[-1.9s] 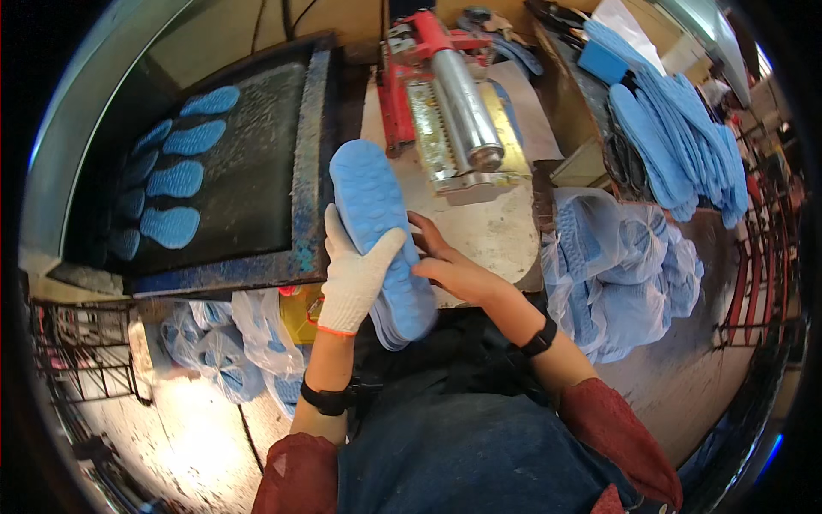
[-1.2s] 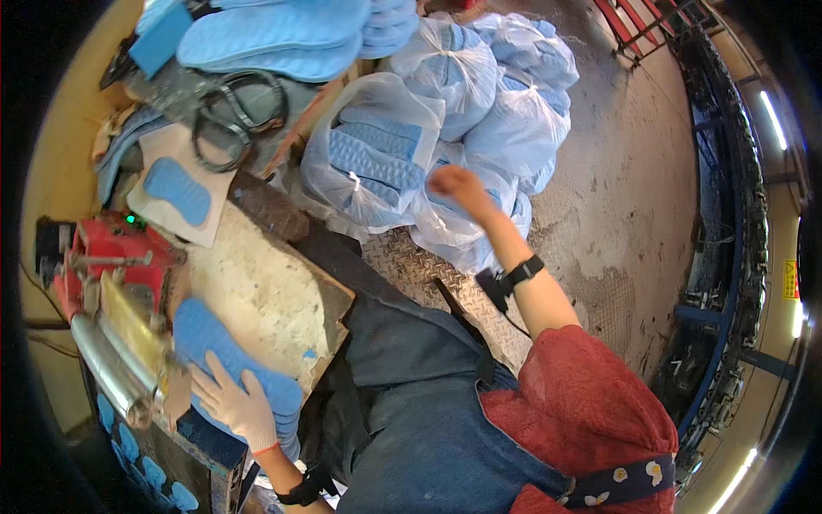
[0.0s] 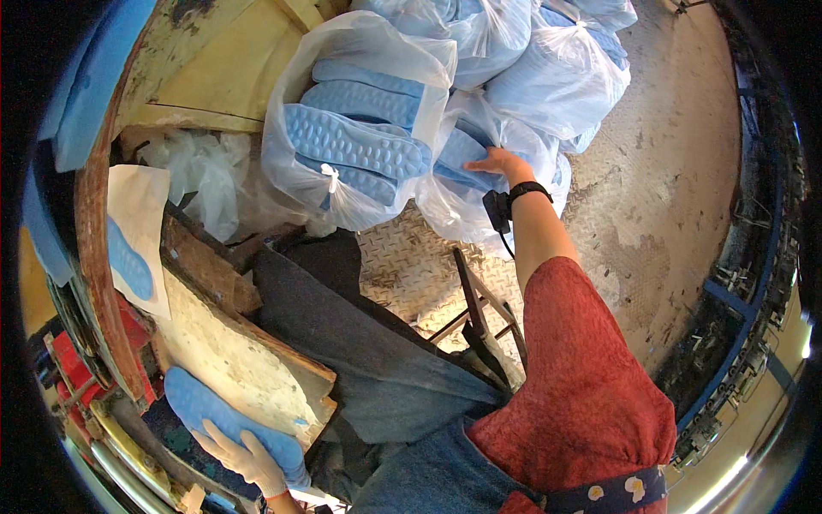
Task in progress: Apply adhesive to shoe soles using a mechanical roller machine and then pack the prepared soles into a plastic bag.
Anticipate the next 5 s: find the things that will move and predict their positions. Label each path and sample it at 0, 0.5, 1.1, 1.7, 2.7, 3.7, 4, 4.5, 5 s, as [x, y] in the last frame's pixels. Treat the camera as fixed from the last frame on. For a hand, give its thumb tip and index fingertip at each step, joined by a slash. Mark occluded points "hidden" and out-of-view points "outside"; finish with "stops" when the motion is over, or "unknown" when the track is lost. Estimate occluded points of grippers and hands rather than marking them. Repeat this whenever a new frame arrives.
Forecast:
stack of blue shoe soles: [473, 161] [488, 171] [539, 158] [379, 434] [315, 428] [232, 325] [220, 374] [233, 378] [233, 378]
left hand: [233, 436]/[203, 419] [233, 436]/[204, 419] [235, 433]/[200, 424] [363, 488]/[304, 426] [364, 489]/[264, 420] [248, 371]/[219, 339] [240, 404]/[201, 388] [268, 482]/[249, 451] [260, 487]/[241, 462]
right hand: [466, 169]/[489, 152] [454, 191]/[486, 156] [535, 169]/[576, 125] [426, 414]/[365, 334] [380, 431]/[313, 372] [233, 335]/[209, 268] [239, 370]/[207, 314] unknown

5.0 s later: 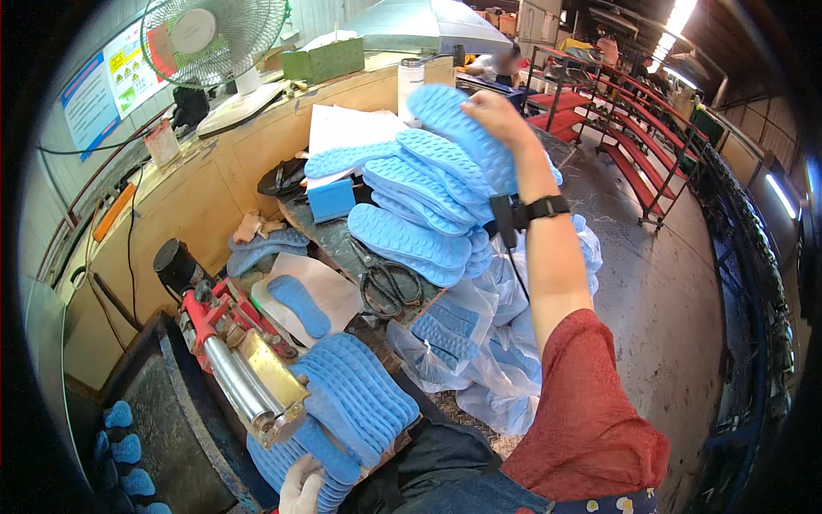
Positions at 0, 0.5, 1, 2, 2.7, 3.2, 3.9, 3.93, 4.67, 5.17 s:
blue shoe sole: [469, 128] [480, 129] [455, 169] [448, 166] stops
blue shoe sole: [517, 145] [517, 145] [517, 145] [546, 151] [423, 304] [279, 348] [284, 441] [294, 450] [187, 484] [180, 490]
left hand: [317, 479]/[309, 460] [324, 465]/[318, 449] [332, 459]/[329, 442] [353, 447]/[348, 431] [293, 510]/[278, 483] [192, 467]/[185, 422] [235, 455]/[253, 431] [238, 461]/[258, 437] [150, 489]/[165, 496] [192, 468]/[183, 439]
right hand: [460, 106]/[467, 107] [476, 99]/[478, 104] [451, 141]/[461, 137] [555, 137]/[552, 134] [422, 309]/[412, 285] [305, 347]/[266, 345] [324, 433]/[322, 416] [323, 433]/[320, 413] [333, 414]/[320, 389] [347, 328]/[308, 306]

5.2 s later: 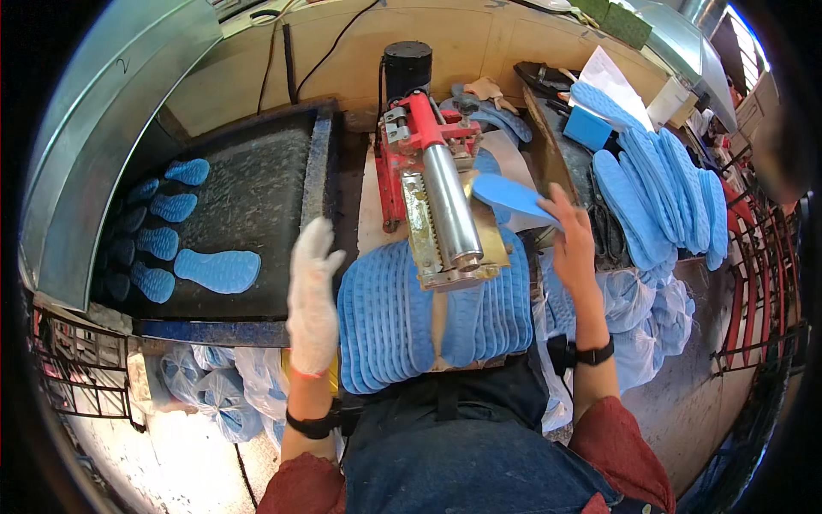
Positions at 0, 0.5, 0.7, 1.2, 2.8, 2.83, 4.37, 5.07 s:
blue shoe sole: [516, 202] [462, 212] [416, 232] [275, 281] [203, 232] stops
blue shoe sole: hidden hidden hidden hidden [397, 332] [394, 335] [220, 189] [220, 189]
blue shoe sole: hidden hidden hidden hidden hidden hidden [448, 209] [277, 190]
left hand: [310, 258]/[311, 220] [390, 193]/[386, 164] [373, 239]/[382, 210] [245, 262]/[262, 239] [353, 283]/[384, 271] [345, 288]/[381, 278] [405, 206]/[393, 183] [263, 170]/[263, 164]
right hand: [558, 235]/[551, 193] [510, 267]/[518, 253] [476, 293]/[488, 271] [473, 287]/[488, 291] [433, 305]/[441, 274] [431, 304]/[442, 271] [537, 243]/[537, 221] [475, 303]/[482, 276]

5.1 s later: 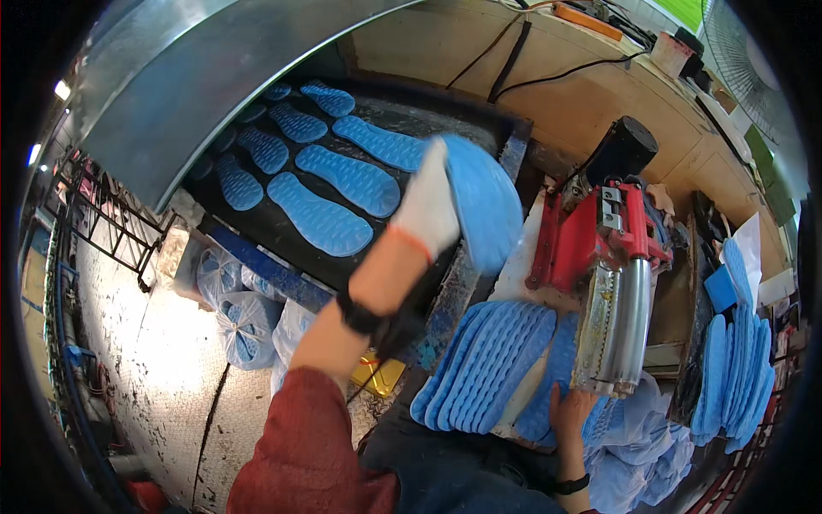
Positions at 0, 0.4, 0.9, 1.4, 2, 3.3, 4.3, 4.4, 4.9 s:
blue shoe sole: [478, 199] [419, 116] [399, 108] stops
blue shoe sole: hidden hidden hidden [521, 361] [564, 313] [646, 323] [495, 382] [478, 350] [419, 258]
left hand: [468, 165]/[464, 155] [411, 91]/[401, 98] [515, 325]/[507, 299] [534, 345]/[539, 323] [576, 296]/[588, 273] [562, 373]/[558, 300] [473, 324]/[504, 328] [443, 302]/[466, 299] [396, 242]/[376, 227]
right hand: [556, 387]/[577, 368] [549, 393]/[568, 375] [568, 369]/[583, 355] [570, 379]/[569, 372] [565, 366]/[570, 374] [660, 365]/[671, 337] [513, 367]/[541, 350] [511, 368]/[538, 351] [618, 382]/[632, 365]

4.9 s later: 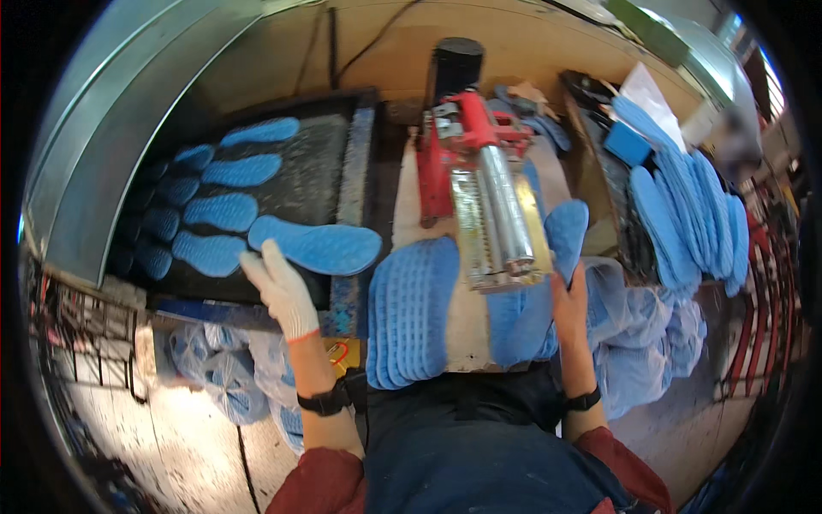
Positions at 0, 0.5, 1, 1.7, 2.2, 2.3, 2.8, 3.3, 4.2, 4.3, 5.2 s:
blue shoe sole: [565, 242] [514, 214] [442, 260] [315, 188] [310, 199] stops
blue shoe sole: hidden hidden hidden hidden hidden [565, 231] [510, 219] [441, 290] [325, 157] [316, 160] [316, 160]
blue shoe sole: hidden hidden hidden hidden hidden hidden hidden hidden hidden [552, 257] [500, 217]
left hand: [278, 241]/[265, 238] [455, 182]/[441, 135] [401, 261]/[430, 247] [288, 181]/[289, 184] [246, 180]/[244, 190] [265, 193]/[251, 185] [475, 199]/[454, 150] [404, 262]/[436, 254] [339, 135]/[315, 133] [392, 179]/[367, 133] [454, 218]/[442, 180]
right hand: [554, 273]/[561, 252] [548, 236]/[543, 210] [504, 294]/[512, 273] [505, 298]/[517, 273] [531, 279]/[533, 262] [560, 262]/[565, 243] [581, 246]/[588, 216] [465, 312]/[468, 299] [519, 292]/[512, 282] [536, 288]/[531, 273] [565, 264]/[572, 248]

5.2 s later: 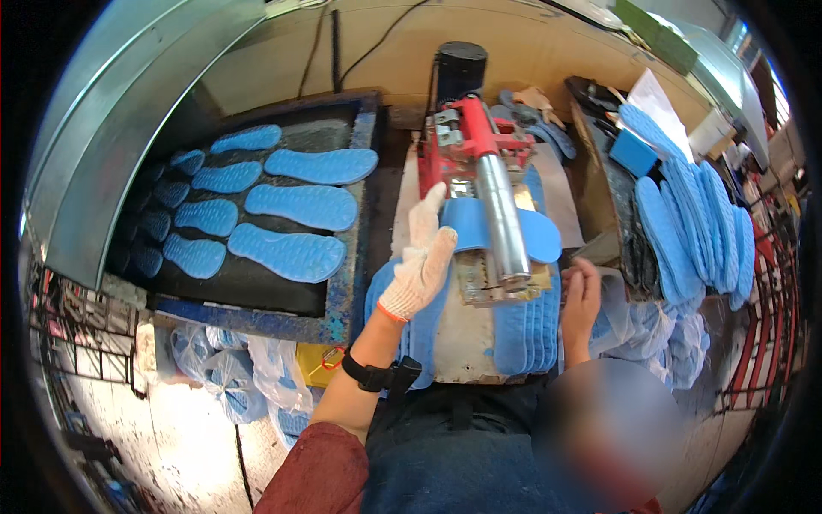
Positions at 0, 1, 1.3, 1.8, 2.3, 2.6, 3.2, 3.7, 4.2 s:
stack of blue shoe soles: [414, 324] [414, 324] [414, 324] [414, 324] [410, 333] [402, 318] [398, 317] [409, 311] [406, 310]
blue shoe sole: [498, 229] [330, 121] [329, 129] stops
left hand: [450, 229]/[440, 190] [304, 111]/[326, 113] [323, 100]/[318, 110] [497, 391]/[494, 395] [426, 457]/[417, 434] [409, 306]/[392, 278] [425, 259]/[396, 241] [438, 244]/[398, 221] [454, 285]/[445, 249]
right hand: [566, 277]/[574, 260] [512, 317]/[520, 288] [509, 320]/[516, 293] [501, 306]/[511, 275] [502, 305]/[511, 276] [523, 299]/[547, 274] [494, 306]/[534, 272] [508, 304]/[545, 264] [483, 294]/[492, 275]

